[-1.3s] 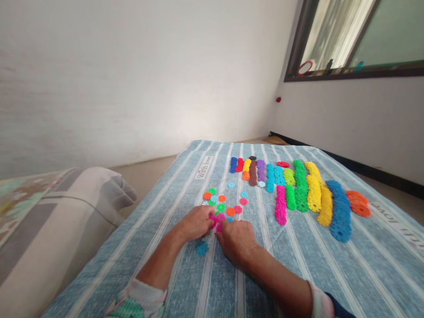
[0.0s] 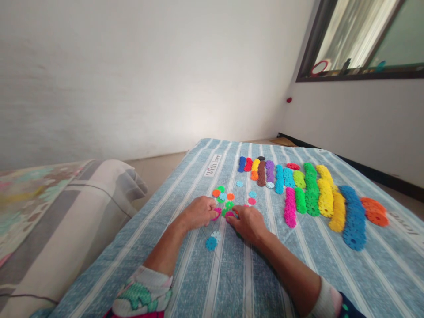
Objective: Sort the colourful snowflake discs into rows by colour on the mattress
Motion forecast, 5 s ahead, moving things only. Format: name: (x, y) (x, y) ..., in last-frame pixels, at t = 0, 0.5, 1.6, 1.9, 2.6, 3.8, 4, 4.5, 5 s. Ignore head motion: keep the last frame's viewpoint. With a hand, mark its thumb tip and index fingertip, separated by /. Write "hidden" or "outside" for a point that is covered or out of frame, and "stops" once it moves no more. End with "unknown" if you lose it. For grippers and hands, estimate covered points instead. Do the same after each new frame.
magenta snowflake discs: (231, 215) (229, 215) (234, 207) (263, 211) (292, 218) stops
magenta snowflake disc: (217, 213) (219, 212) (229, 206) hidden hidden hidden hidden hidden hidden
pink snowflake disc: (246, 207) (246, 207) (246, 207) (246, 207) (246, 207) (247, 203) (250, 197) stops
left hand: (217, 215)/(214, 219) (221, 211)/(217, 218) (235, 211)/(233, 212) (239, 219)/(237, 217) (238, 220)/(235, 221) (246, 205)/(245, 205) (247, 198)/(246, 199) (245, 195)/(246, 194) (253, 198)/(249, 198)
right hand: (229, 216)/(234, 216) (230, 217)/(232, 219) (233, 210)/(234, 210) (265, 215)/(266, 221) (292, 220)/(296, 224) (301, 208)/(298, 214) (301, 208)/(297, 214) (301, 208)/(297, 214) (300, 205)/(295, 210)

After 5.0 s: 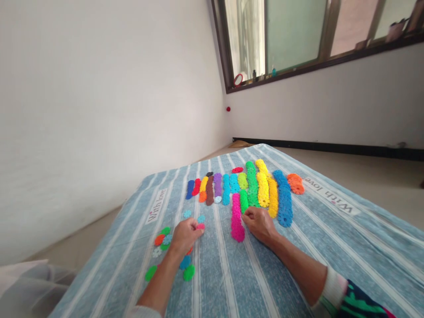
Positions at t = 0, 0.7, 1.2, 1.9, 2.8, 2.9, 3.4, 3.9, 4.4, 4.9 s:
pink snowflake disc: (200, 227) (217, 238) (239, 241) (242, 244) stops
pink snowflake disc: (201, 228) (217, 238) (239, 241) (240, 241) hidden hidden hidden hidden hidden hidden
left hand: (202, 231)/(198, 233) (221, 243)/(215, 241) (226, 246)/(225, 240) (227, 250)/(226, 249) (168, 265)/(166, 270) (154, 276)/(152, 280) (157, 288)/(160, 280) (154, 280)/(153, 278) (160, 251)/(163, 246) (150, 258)/(152, 257)
right hand: (244, 216)/(244, 221) (227, 239)/(227, 243) (244, 239)/(247, 246) (248, 223)/(252, 231) (247, 227)/(253, 238) stops

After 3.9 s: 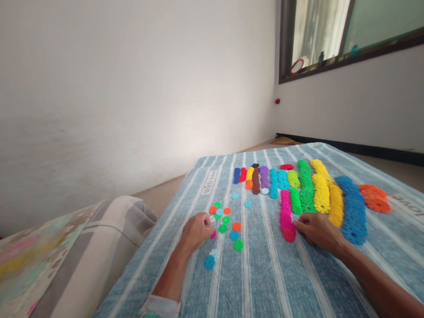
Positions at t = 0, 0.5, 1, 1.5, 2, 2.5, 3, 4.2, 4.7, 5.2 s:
magenta snowflake disc: hidden hidden (208, 214) (209, 208) (212, 208) (213, 221) (213, 230) (215, 223) (252, 230) (275, 242)
magenta snowflake disc: (213, 235) (213, 235) (213, 235) (213, 235) (213, 235) (213, 235) (213, 233) (215, 226) (252, 231) (275, 244)
left hand: (210, 231)/(210, 230) (213, 213)/(215, 210) (206, 215)/(207, 215) (212, 208)/(211, 207) (213, 210)/(211, 208) (214, 218)/(212, 216) (212, 234)/(214, 234) (216, 225)/(216, 222) (252, 230)/(248, 227) (275, 243)/(270, 242)
right hand: (296, 221)/(303, 233) (296, 221)/(302, 233) (295, 221)/(304, 235) (298, 220)/(303, 230) (298, 221)/(303, 229) (296, 221)/(303, 231) (297, 221)/(303, 232) (296, 221)/(302, 231) (282, 237)/(287, 242) (277, 243)/(282, 246)

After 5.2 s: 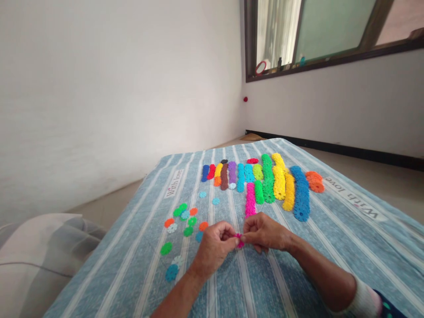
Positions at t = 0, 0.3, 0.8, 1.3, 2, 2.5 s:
magenta snowflake disc: (239, 239) (243, 240) (253, 226) stops
magenta snowflake disc: (239, 241) (243, 242) (253, 226) stops
left hand: (239, 240)/(234, 240) (240, 242)/(238, 241) (239, 244)/(240, 248) (240, 245)/(241, 250) stops
right hand: (241, 240)/(246, 242) (246, 239)/(250, 245) (258, 228)/(261, 231) (262, 226)/(264, 226) (262, 233)/(266, 234) (257, 218)/(263, 222)

